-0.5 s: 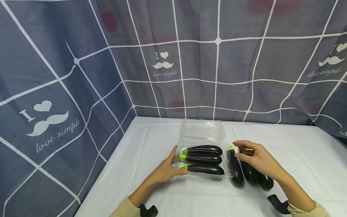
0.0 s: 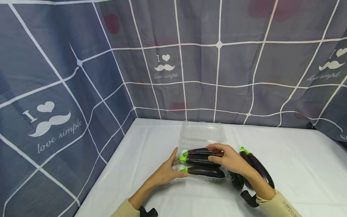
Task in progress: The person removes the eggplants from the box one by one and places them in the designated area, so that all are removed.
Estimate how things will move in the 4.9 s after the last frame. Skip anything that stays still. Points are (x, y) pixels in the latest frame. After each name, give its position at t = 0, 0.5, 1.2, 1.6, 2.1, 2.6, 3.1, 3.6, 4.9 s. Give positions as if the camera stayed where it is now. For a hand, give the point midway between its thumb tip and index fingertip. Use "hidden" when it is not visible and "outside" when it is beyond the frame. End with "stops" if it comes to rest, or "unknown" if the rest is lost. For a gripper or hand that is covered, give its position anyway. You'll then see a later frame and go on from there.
dark purple eggplant with green stem: (202, 160) (202, 160) (201, 160) (201, 160) (203, 148) (210, 145) (211, 150) (209, 150) (224, 148)
right hand: (207, 154) (199, 157) (198, 162) (197, 161) (201, 148) (208, 141) (208, 143) (206, 145) (220, 145)

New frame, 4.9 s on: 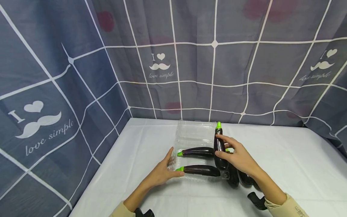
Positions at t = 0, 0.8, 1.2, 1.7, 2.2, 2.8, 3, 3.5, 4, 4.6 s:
dark purple eggplant with green stem: (220, 147) (259, 161) (276, 165) (276, 169) (267, 171) stops
right hand: (215, 145) (254, 156) (271, 162) (272, 165) (269, 166) (269, 172) (269, 172) (268, 172) (268, 170) (271, 167)

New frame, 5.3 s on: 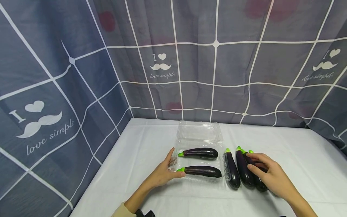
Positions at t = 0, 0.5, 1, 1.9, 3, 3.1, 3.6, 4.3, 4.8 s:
dark purple eggplant with green stem: (201, 171) (201, 171) (201, 171) (199, 168) (200, 163) (199, 161) (202, 156) (203, 153) (207, 149)
right hand: (247, 161) (218, 165) (196, 166) (191, 169) (194, 164) (194, 162) (197, 156) (198, 151) (204, 147)

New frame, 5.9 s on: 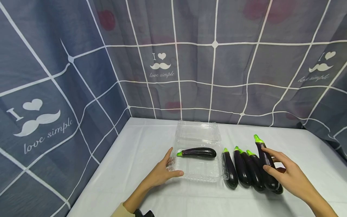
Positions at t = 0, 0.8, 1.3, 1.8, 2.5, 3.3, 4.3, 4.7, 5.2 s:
dark purple eggplant with green stem: (266, 163) (289, 172) (284, 175) (280, 176) stops
right hand: (263, 158) (286, 165) (281, 170) (277, 171) (278, 173) (278, 168) (227, 151) (203, 153) (196, 152)

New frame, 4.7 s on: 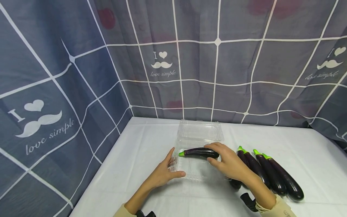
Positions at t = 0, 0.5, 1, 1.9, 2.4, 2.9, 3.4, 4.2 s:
dark purple eggplant with green stem: (201, 152) (200, 152) (200, 152) (200, 157) (200, 156) (199, 156) (203, 147) (229, 149)
right hand: (205, 154) (198, 153) (199, 155) (197, 159) (197, 159) (197, 158) (199, 147) (225, 149)

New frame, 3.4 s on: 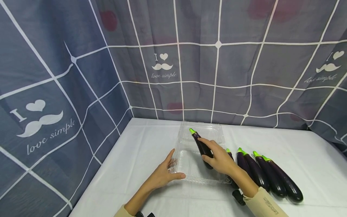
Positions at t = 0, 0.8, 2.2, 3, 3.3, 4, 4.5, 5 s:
dark purple eggplant with green stem: (203, 148) (229, 151) (304, 166) (295, 174) stops
right hand: (199, 148) (225, 150) (303, 164) (299, 176) (299, 176) (299, 177) (300, 179) (302, 177)

